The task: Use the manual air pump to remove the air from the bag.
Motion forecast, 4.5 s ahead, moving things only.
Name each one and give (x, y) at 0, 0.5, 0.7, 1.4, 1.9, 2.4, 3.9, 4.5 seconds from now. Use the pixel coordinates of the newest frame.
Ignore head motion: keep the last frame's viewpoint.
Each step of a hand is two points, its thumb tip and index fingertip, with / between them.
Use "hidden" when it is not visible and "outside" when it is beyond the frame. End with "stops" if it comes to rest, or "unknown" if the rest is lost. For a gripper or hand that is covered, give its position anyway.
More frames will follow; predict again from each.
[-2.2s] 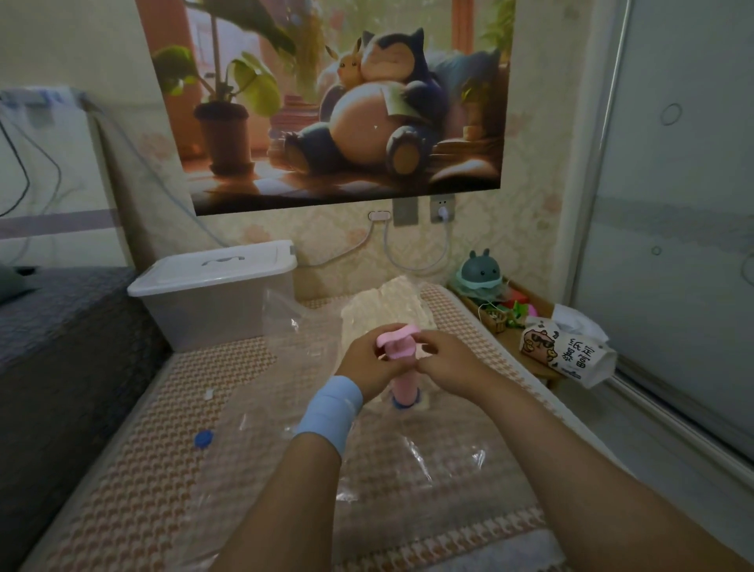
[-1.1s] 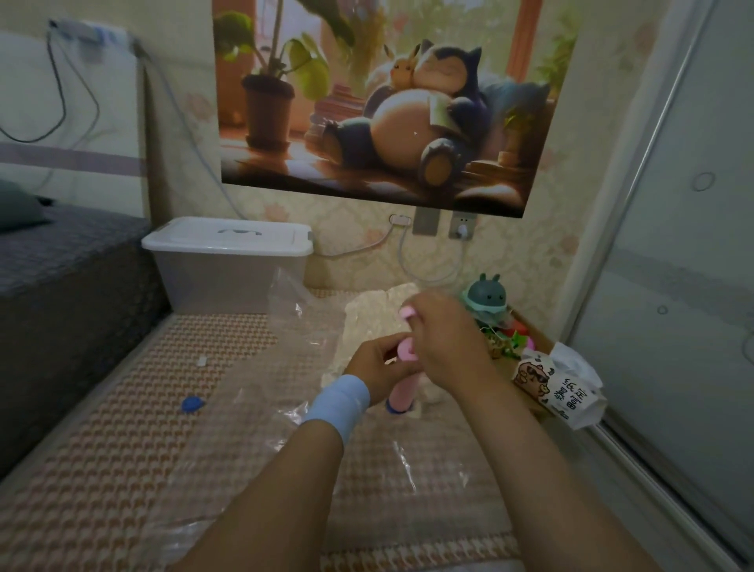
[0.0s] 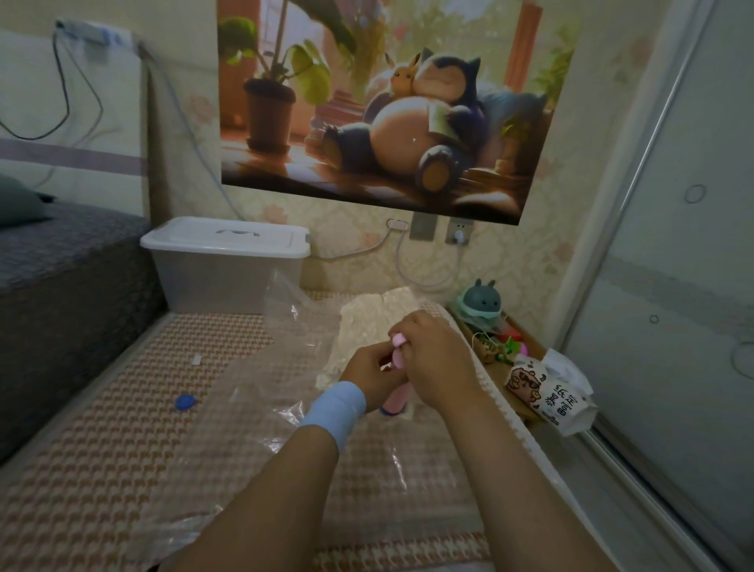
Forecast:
pink hand air pump: (399, 382) (399, 387) (403, 371) (410, 373) (405, 377) (404, 387) (417, 371) (417, 372)
left hand: (410, 371)/(413, 356) (411, 367)/(411, 357) (416, 369)/(416, 345) (424, 379)/(417, 348) (417, 383)/(415, 353) (413, 385)/(414, 357) (424, 392)/(415, 365) (422, 392)/(416, 365)
right hand: (403, 347)/(394, 346) (404, 361)/(389, 347) (415, 316)/(403, 314) (428, 282)/(417, 281) (414, 339)/(402, 337) (409, 356)/(403, 365) (444, 273)/(430, 277) (443, 277)/(429, 278)

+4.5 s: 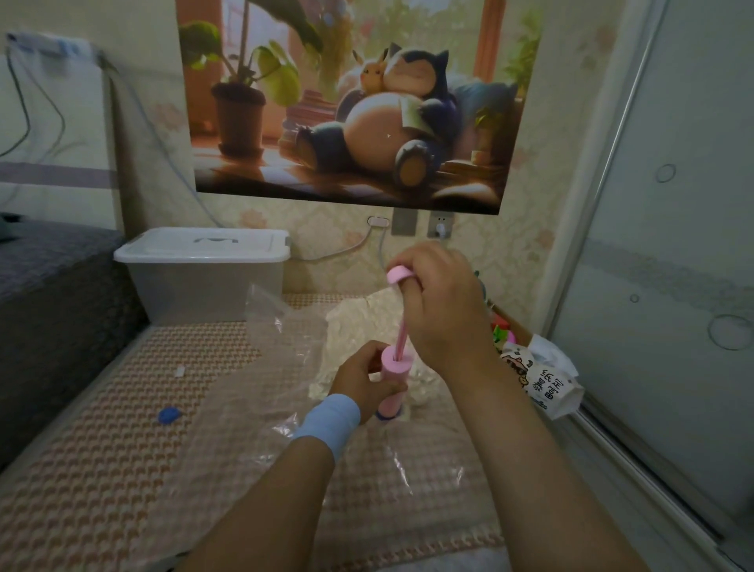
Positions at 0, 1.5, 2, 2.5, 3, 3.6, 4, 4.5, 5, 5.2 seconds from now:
pink hand air pump: (395, 368) (389, 374) (397, 383) (387, 359) (382, 365) (381, 366) (378, 354) (366, 355) (357, 363) (357, 359)
left hand: (405, 386)/(396, 361) (401, 383)/(398, 359) (421, 346)/(419, 331) (394, 258)/(394, 261) (389, 323)/(389, 332) (386, 339)/(386, 347) (384, 241)/(383, 242) (367, 282)/(372, 284) (361, 335)/(365, 339) (359, 302)/(361, 312)
right hand: (410, 272)/(397, 273) (393, 329)/(384, 333) (380, 372)/(408, 315) (364, 372)/(373, 348) (361, 371)/(368, 352) (358, 368)/(366, 351) (355, 373)/(365, 348) (346, 370)/(357, 347) (338, 373)/(348, 350) (339, 373)/(349, 349)

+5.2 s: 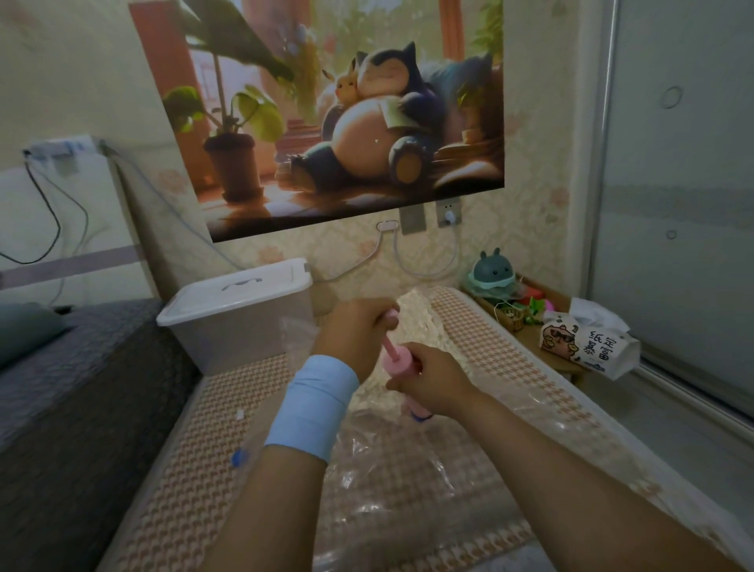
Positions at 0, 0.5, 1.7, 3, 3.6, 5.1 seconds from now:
pink hand air pump: (401, 368) (397, 375) (380, 368) (380, 376) (374, 375) (370, 373)
left hand: (389, 314)/(393, 323) (392, 344)/(396, 349) (341, 272)/(349, 285) (368, 345)/(379, 346) (367, 340)/(375, 345) (346, 285)/(350, 285)
right hand: (386, 385)/(391, 359) (378, 386)/(382, 360) (370, 386)/(372, 362) (362, 388)/(365, 368) (362, 389)/(363, 367) (360, 395)/(361, 370)

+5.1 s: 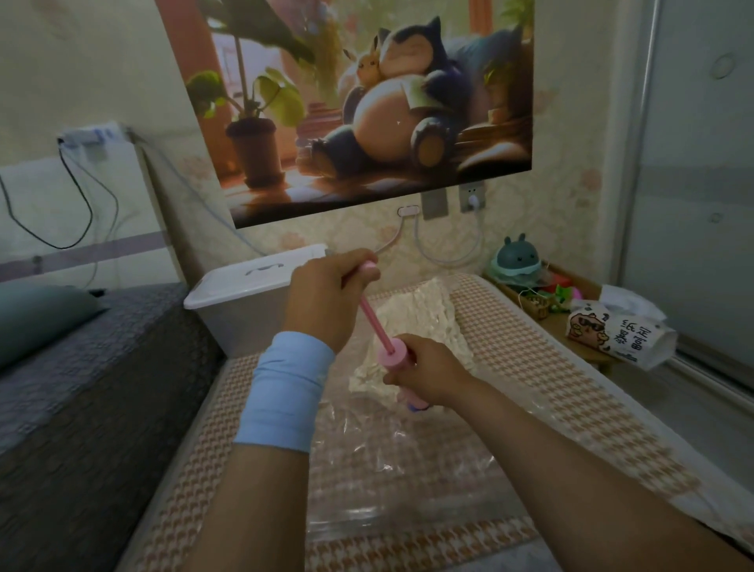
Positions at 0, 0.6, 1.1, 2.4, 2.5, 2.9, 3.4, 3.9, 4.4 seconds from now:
pink hand air pump: (395, 356) (420, 369) (420, 373) (426, 362) (426, 363) (425, 364) (429, 379) (428, 368) (429, 367)
left hand: (372, 266)/(376, 266) (402, 338)/(406, 324) (423, 359)/(416, 333) (439, 361)/(426, 334) (438, 363)/(428, 340) (436, 358)/(427, 337) (433, 359)/(430, 344) (433, 378)/(431, 348) (437, 378)/(432, 347)
right hand: (384, 379)/(385, 354) (402, 345)/(404, 322) (405, 338)/(408, 337) (404, 262)/(400, 268) (404, 297)/(397, 303) (405, 303)/(398, 306) (419, 349)/(399, 339) (415, 372)/(426, 332) (411, 371)/(418, 336)

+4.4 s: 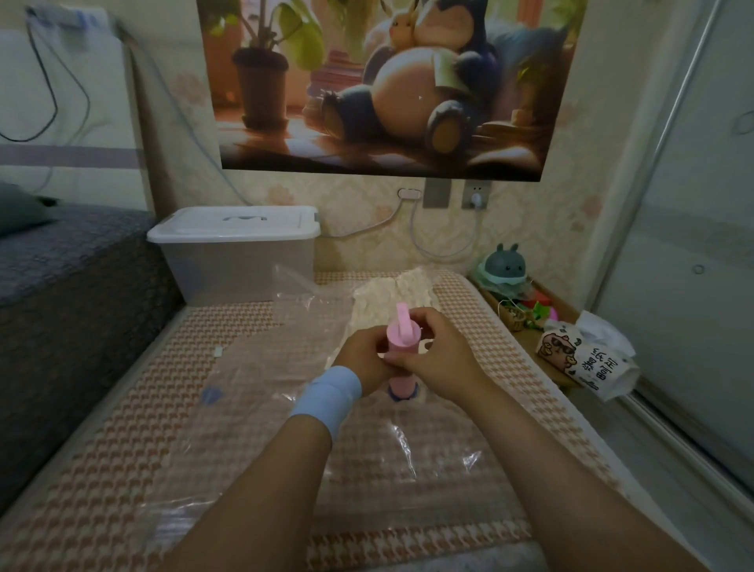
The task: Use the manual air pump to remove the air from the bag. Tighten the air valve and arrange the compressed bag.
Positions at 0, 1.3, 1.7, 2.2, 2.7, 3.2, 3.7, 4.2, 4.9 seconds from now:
pink hand air pump: (403, 355) (402, 353) (406, 339) (365, 322) (296, 347) (253, 332) (247, 343) (246, 334) (246, 334)
blue valve cap: (211, 395) (211, 395) (211, 395) (211, 395) (211, 395) (211, 395) (211, 395) (207, 393) (313, 337)
left hand: (409, 369)/(409, 336) (401, 372)/(403, 332) (418, 356)/(395, 334) (358, 323)/(361, 302) (258, 370)/(248, 350) (211, 324)/(217, 315) (207, 341)/(218, 326) (198, 377)/(202, 376) (297, 335)/(299, 327)
right hand: (385, 356)/(399, 321) (389, 349)/(396, 323) (403, 335)/(413, 313) (369, 310)/(384, 299) (282, 324)/(291, 298) (233, 313)/(237, 296) (225, 342)/(243, 317) (202, 394)/(211, 378) (306, 346)/(304, 329)

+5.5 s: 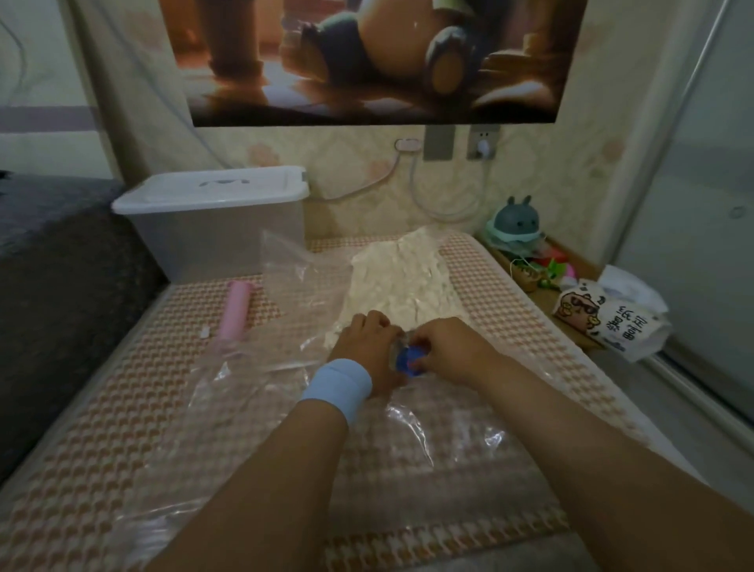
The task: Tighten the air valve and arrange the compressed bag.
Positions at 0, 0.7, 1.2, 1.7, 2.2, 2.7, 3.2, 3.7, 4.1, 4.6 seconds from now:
right hand: (414, 368)/(412, 352) (407, 368)/(396, 360) (403, 369)/(406, 351) (400, 362)/(413, 341) (410, 364)/(396, 355) (416, 367)/(395, 361) (415, 366)/(395, 364) (410, 363)/(400, 358) (407, 359)/(405, 353) (411, 364)/(401, 366)

